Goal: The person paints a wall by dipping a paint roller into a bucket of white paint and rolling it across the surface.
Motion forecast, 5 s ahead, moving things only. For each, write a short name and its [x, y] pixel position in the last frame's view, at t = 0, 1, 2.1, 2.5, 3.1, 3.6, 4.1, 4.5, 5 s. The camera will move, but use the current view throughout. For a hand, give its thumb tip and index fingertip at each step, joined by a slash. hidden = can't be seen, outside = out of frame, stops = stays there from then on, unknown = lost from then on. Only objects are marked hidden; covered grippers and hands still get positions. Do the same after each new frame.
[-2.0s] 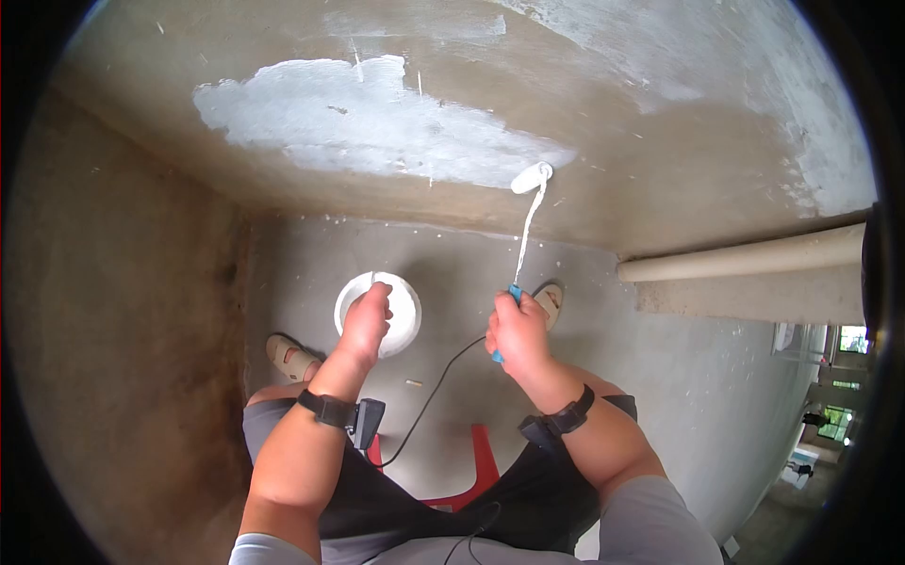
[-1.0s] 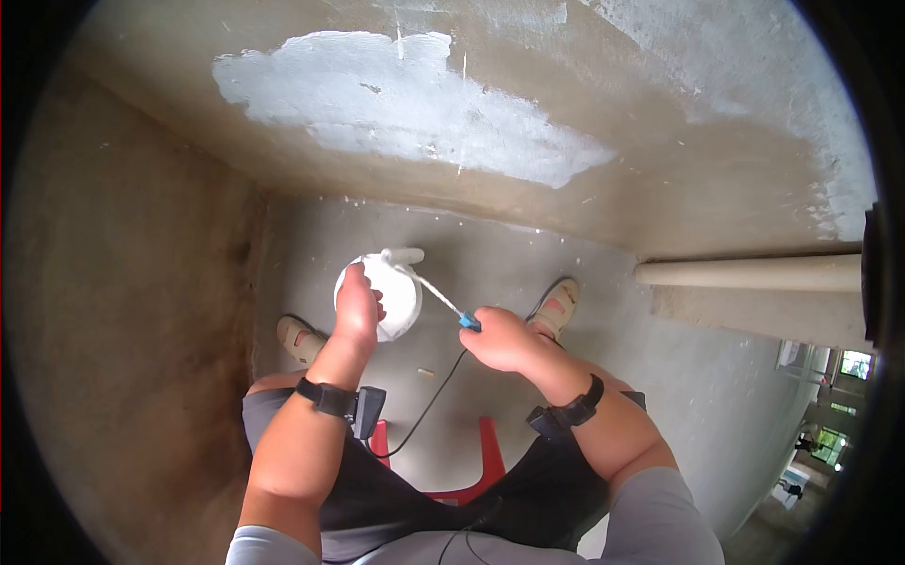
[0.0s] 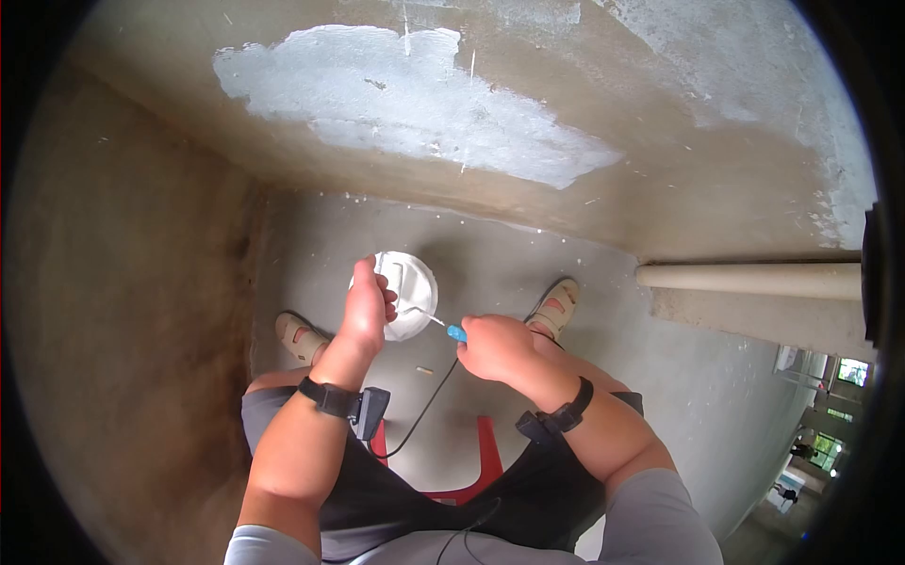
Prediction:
small paint roller with blue handle: [427, 315] [439, 289] [382, 288] [366, 211] [337, 193] [279, 176] [338, 186] [518, 273] [596, 270]
white paint bucket: [394, 295] [401, 281] [339, 290] [327, 303] [318, 312] [292, 288] [320, 308] [377, 347] [429, 344]
left hand: [368, 259]/[387, 281] [358, 247]/[371, 270] [304, 265]/[314, 285] [297, 273]/[310, 296] [312, 280]/[320, 304] [292, 263]/[319, 268] [318, 278]/[348, 286] [366, 303]/[396, 311] [430, 310]/[448, 322]
right hand: [474, 344]/[477, 340] [462, 325]/[462, 331] [414, 333]/[420, 337] [384, 272]/[377, 267] [348, 246]/[349, 242] [292, 215]/[293, 216] [354, 232]/[354, 243] [497, 311]/[491, 310] [555, 297]/[553, 305]

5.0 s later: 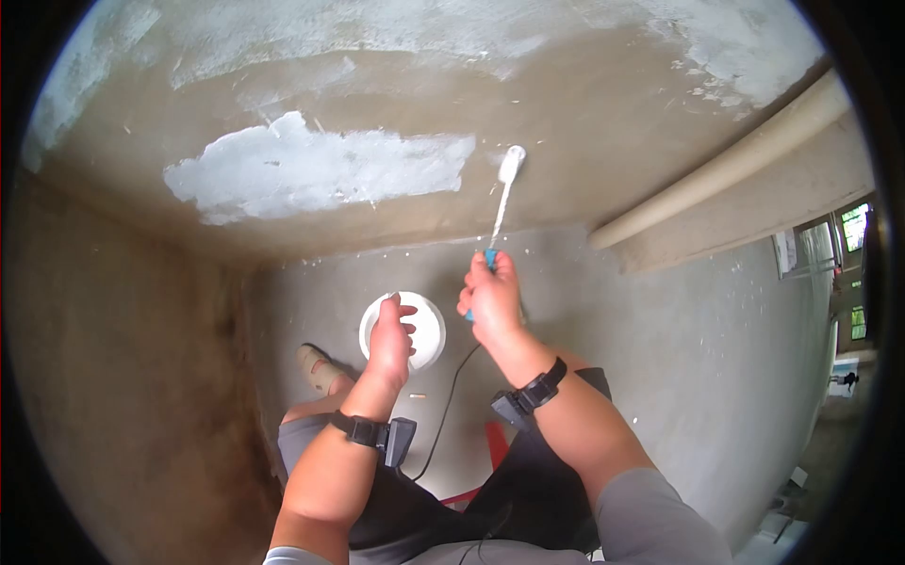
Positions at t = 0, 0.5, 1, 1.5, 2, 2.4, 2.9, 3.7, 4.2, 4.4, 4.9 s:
small paint roller with blue handle: [498, 225] [446, 227] [529, 221] [482, 224] [485, 223] [519, 213] [526, 206] [481, 213] [527, 205] [530, 205] [520, 204]
white paint bucket: [403, 331] [411, 329] [441, 318] [422, 331] [422, 343] [425, 342] [437, 346] [459, 329] [444, 336] stops
left hand: [393, 299]/[415, 313] [423, 297]/[445, 316] [471, 300]/[459, 312] [458, 329]/[437, 322] [425, 309]/[418, 321] [416, 309]/[414, 326] [426, 305]/[424, 320] [423, 304]/[430, 312] [432, 300]/[430, 314] [433, 298]/[431, 312] [439, 301]/[440, 316]
right hand: [475, 255]/[478, 263] [431, 276]/[430, 289] [505, 244]/[503, 258] [459, 259]/[459, 272] [472, 266]/[472, 277] [493, 250]/[492, 260] [500, 243]/[499, 249] [461, 262]/[465, 268] [497, 237]/[496, 245] [501, 236]/[500, 245] [493, 241]/[491, 249]

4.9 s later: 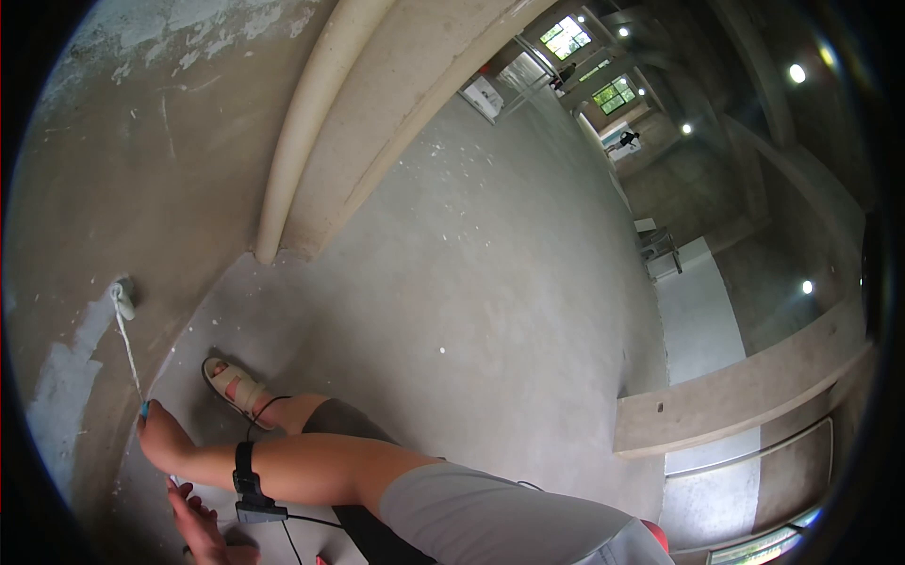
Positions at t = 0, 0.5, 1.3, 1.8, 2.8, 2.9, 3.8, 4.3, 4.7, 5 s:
small paint roller with blue handle: [130, 353] [116, 385] [110, 410] [122, 374] [131, 357] [129, 357] [97, 464] [86, 502] [87, 497] [94, 467]
white paint bucket: [205, 499] [204, 469] [201, 479] [204, 469] [198, 497] [196, 496] [173, 521] [171, 540] [166, 549] [171, 527]
left hand: [167, 487]/[186, 485] [155, 492]/[171, 472] [164, 496]/[167, 480] [157, 491]/[178, 473] [151, 493]/[184, 490] [151, 493]/[184, 491] [147, 510]/[158, 489] [142, 539]/[146, 516] [140, 533]/[147, 513] [143, 508]/[165, 496]
right hand: [139, 411]/[147, 415] [139, 445]/[144, 441] [140, 468]/[144, 463] [134, 430]/[143, 431] [128, 410]/[139, 421] [128, 409]/[140, 421] [133, 504]/[142, 501] [123, 536]/[132, 531] [123, 530]/[131, 525] [130, 504]/[141, 503]

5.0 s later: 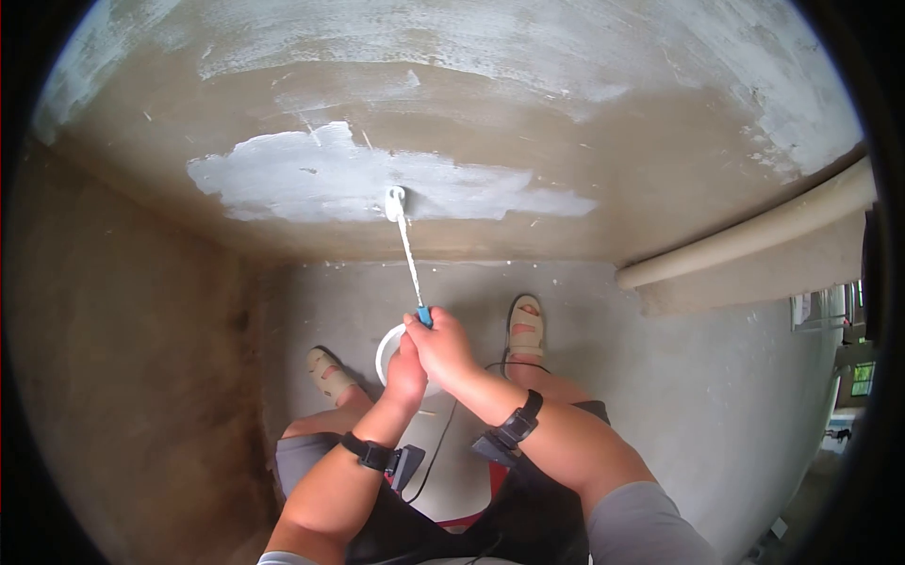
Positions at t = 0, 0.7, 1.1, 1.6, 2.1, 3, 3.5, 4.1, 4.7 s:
small paint roller with blue handle: [410, 260] [515, 267] [508, 265] [431, 264] [348, 263] [371, 261] [435, 263] [429, 265] [376, 267]
white paint bucket: [404, 360] [464, 347] [467, 347] [414, 361] [355, 353] [382, 354] [417, 359] [405, 358] [350, 363]
left hand: [404, 326]/[432, 341] [493, 324]/[504, 338] [476, 323]/[496, 331] [423, 333]/[439, 335] [351, 325]/[373, 322] [380, 327]/[401, 325] [427, 329]/[452, 339] [413, 332]/[439, 344] [354, 335]/[384, 339]
right hand: [408, 315]/[416, 324] [500, 312]/[498, 323] [487, 311]/[487, 321] [429, 316]/[435, 320] [350, 312]/[359, 318] [375, 312]/[384, 318] [431, 316]/[437, 321] [419, 319]/[424, 323] [361, 319]/[366, 324]

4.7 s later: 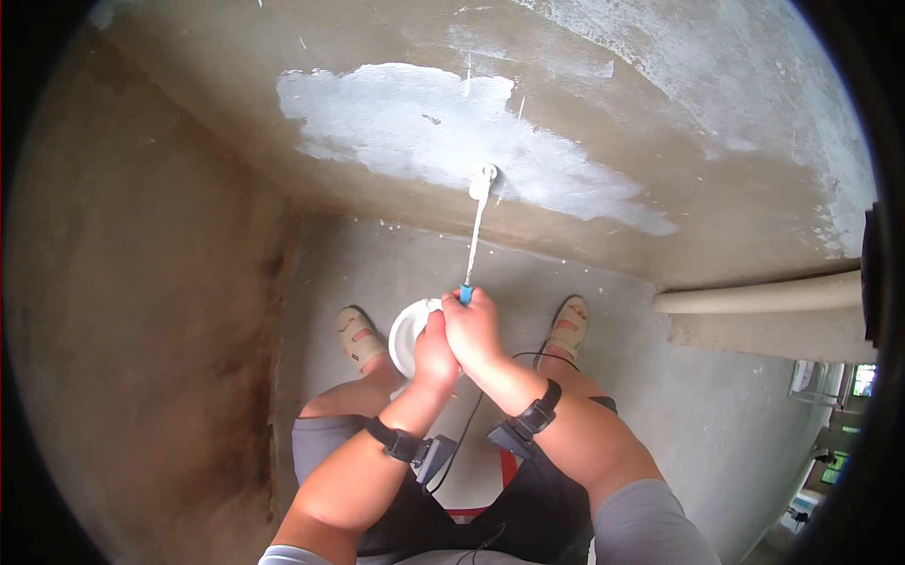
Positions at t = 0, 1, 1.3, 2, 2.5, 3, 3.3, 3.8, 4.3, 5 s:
small paint roller with blue handle: [474, 242] [514, 253] [549, 260] [566, 265] [518, 252] [441, 233] [424, 228] [442, 232] [503, 244] [539, 253]
white paint bucket: [421, 339] [460, 343] [494, 339] [502, 340] [463, 338] [406, 332] [395, 329] [421, 335] [462, 339] [496, 343]
left hand: [434, 310]/[461, 319] [481, 314]/[501, 327] [517, 318]/[530, 332] [524, 320]/[537, 331] [482, 315]/[503, 327] [415, 302]/[442, 311] [404, 301]/[432, 308] [425, 302]/[453, 312] [487, 314]/[497, 320] [522, 315]/[532, 332]
right hand: [446, 294]/[448, 300] [489, 301]/[490, 305] [526, 307]/[523, 313] [536, 308]/[535, 311] [493, 302]/[493, 307] [423, 290]/[428, 294] [410, 286]/[415, 291] [430, 288]/[435, 295] [489, 300]/[490, 305] [524, 307]/[524, 311]

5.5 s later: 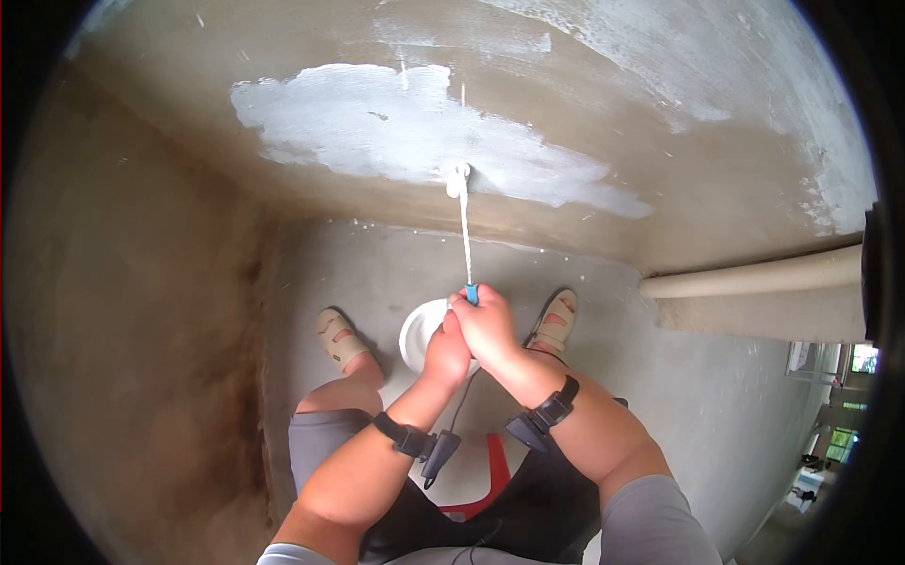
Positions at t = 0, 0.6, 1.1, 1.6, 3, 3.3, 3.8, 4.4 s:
small paint roller with blue handle: [467, 237] [419, 230] [459, 237] [493, 242] [414, 230] [429, 231] [480, 239] [479, 240]
white paint bucket: [433, 339] [392, 330] [434, 339] [473, 337] [401, 331] [422, 332] [457, 335] [462, 337]
left hand: [450, 308]/[471, 319] [406, 298]/[436, 312] [449, 304]/[472, 316] [485, 309]/[502, 321] [413, 299]/[436, 306] [429, 299]/[451, 306] [476, 306]/[493, 313] [472, 308]/[489, 321]
right hand: [456, 296]/[458, 301] [411, 289]/[414, 294] [449, 294]/[453, 298] [491, 296]/[492, 303] [411, 286]/[415, 290] [427, 287]/[431, 291] [476, 295]/[478, 300] [473, 295]/[476, 300]

